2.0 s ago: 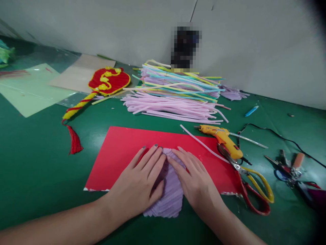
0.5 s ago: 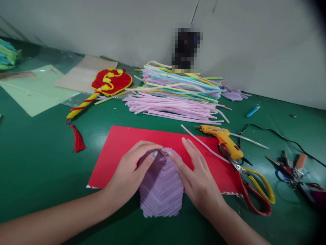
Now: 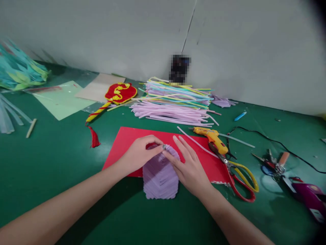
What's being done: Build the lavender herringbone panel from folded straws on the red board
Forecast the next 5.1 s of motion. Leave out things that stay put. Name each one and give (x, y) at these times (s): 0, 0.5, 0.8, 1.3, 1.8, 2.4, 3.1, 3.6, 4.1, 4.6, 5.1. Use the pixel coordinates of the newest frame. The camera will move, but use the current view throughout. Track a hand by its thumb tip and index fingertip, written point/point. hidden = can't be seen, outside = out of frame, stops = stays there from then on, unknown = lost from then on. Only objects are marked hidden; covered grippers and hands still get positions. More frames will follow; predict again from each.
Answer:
lavender herringbone panel: (160, 173) (161, 177) (162, 178) (163, 180) (163, 180) (161, 173) (167, 162) (167, 164) (167, 165) stops
left hand: (162, 146)/(163, 148) (165, 141)/(159, 149) (170, 141)/(167, 148) (170, 146)/(168, 150) (171, 153)/(169, 156) (134, 124)/(136, 125) (161, 136)/(162, 136) (168, 148)/(167, 141) (169, 148)/(168, 143) (169, 149)/(166, 147) (169, 150)/(167, 147)
right hand: (176, 161)/(162, 153) (180, 155)/(164, 148) (185, 152)/(170, 147) (180, 156)/(169, 150) (184, 154)/(173, 152) (173, 153)/(176, 148) (178, 151)/(183, 143) (179, 149)/(175, 145) (180, 146)/(175, 141) (180, 146)/(175, 144) (181, 146)/(175, 144)

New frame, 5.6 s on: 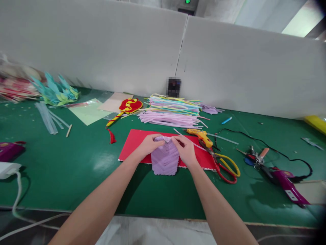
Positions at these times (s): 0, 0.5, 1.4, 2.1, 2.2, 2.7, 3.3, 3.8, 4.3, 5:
left hand: (165, 142)/(165, 142) (165, 144)/(163, 144) (165, 138)/(164, 141) (164, 138)/(162, 143) (165, 138)/(161, 143) (165, 138)/(164, 141) (164, 137)/(163, 140) (160, 136)/(160, 139) stops
right hand: (173, 139)/(170, 140) (173, 141)/(169, 141) (173, 139)/(170, 135) (169, 143)/(168, 143) (168, 143)/(168, 143) (169, 141)/(169, 139) (184, 133)/(181, 139) (212, 125)/(213, 129) (209, 129)/(211, 133) (186, 135)/(187, 138)

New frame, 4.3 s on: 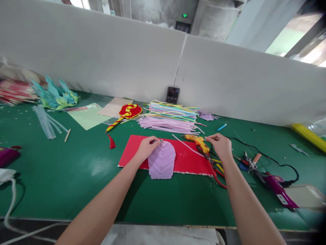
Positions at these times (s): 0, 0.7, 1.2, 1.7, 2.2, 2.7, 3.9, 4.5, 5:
single lavender pipe-cleaner straw: (189, 147) (189, 147) (189, 147) (189, 147) (189, 147) (189, 147) (186, 146) (182, 148) (182, 148)
right hand: (206, 135)/(208, 139) (185, 141)/(186, 144) (182, 142)/(184, 148) (183, 141)/(184, 147) (203, 130)/(199, 136) (199, 142)/(202, 140) (186, 145)/(185, 147) (181, 145)/(179, 147) (181, 145)/(180, 147)

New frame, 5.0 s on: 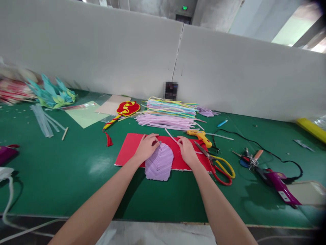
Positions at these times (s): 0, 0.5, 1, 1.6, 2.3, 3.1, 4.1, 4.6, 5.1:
lavender herringbone panel: (159, 161) (159, 162) (164, 155) (161, 158) stops
single lavender pipe-cleaner straw: (180, 145) (180, 145) (181, 145) (181, 145) (180, 144) (180, 143) (186, 138) (180, 140) (175, 143)
left hand: (159, 142)/(159, 145) (159, 143)/(158, 145) (159, 136)/(158, 138) (160, 139)/(160, 142) (171, 156)/(170, 142) (172, 157)/(169, 143) (167, 151)/(166, 139) (155, 143)/(156, 142) (162, 138)/(162, 139)
right hand: (179, 142)/(178, 144) (179, 143)/(178, 144) (179, 142)/(177, 144) (179, 142)/(178, 143) (179, 142)/(178, 143) (180, 142)/(178, 143) (187, 140)/(186, 140) (181, 140)/(180, 141) (175, 144)/(174, 143)

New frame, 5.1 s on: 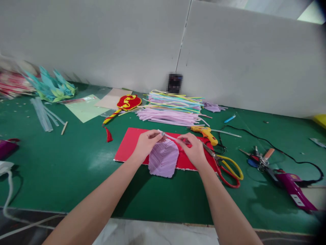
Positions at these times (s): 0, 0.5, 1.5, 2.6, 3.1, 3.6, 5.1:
single lavender pipe-cleaner straw: (178, 141) (182, 143) (183, 143) (184, 143) (185, 142) (186, 141) (191, 134)
left hand: (164, 134)/(163, 135) (170, 141)/(169, 140) (168, 145)/(167, 145) (160, 147)/(157, 143) (165, 142)/(163, 138) (165, 143)/(165, 141) (167, 141)/(166, 139)
right hand: (178, 141)/(177, 140) (177, 143)/(172, 141) (174, 147)/(169, 146) (175, 142)/(172, 143) (176, 142)/(172, 142) (174, 145)/(168, 145) (175, 141)/(174, 141)

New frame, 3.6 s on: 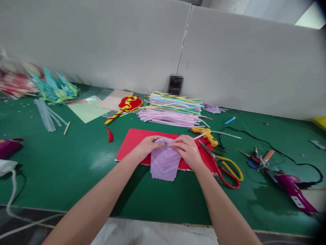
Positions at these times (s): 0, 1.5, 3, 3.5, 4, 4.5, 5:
single lavender pipe-cleaner straw: (186, 142) (191, 135) (188, 136) (192, 137) stops
right hand: (175, 146)/(169, 145) (175, 142)/(175, 141) stops

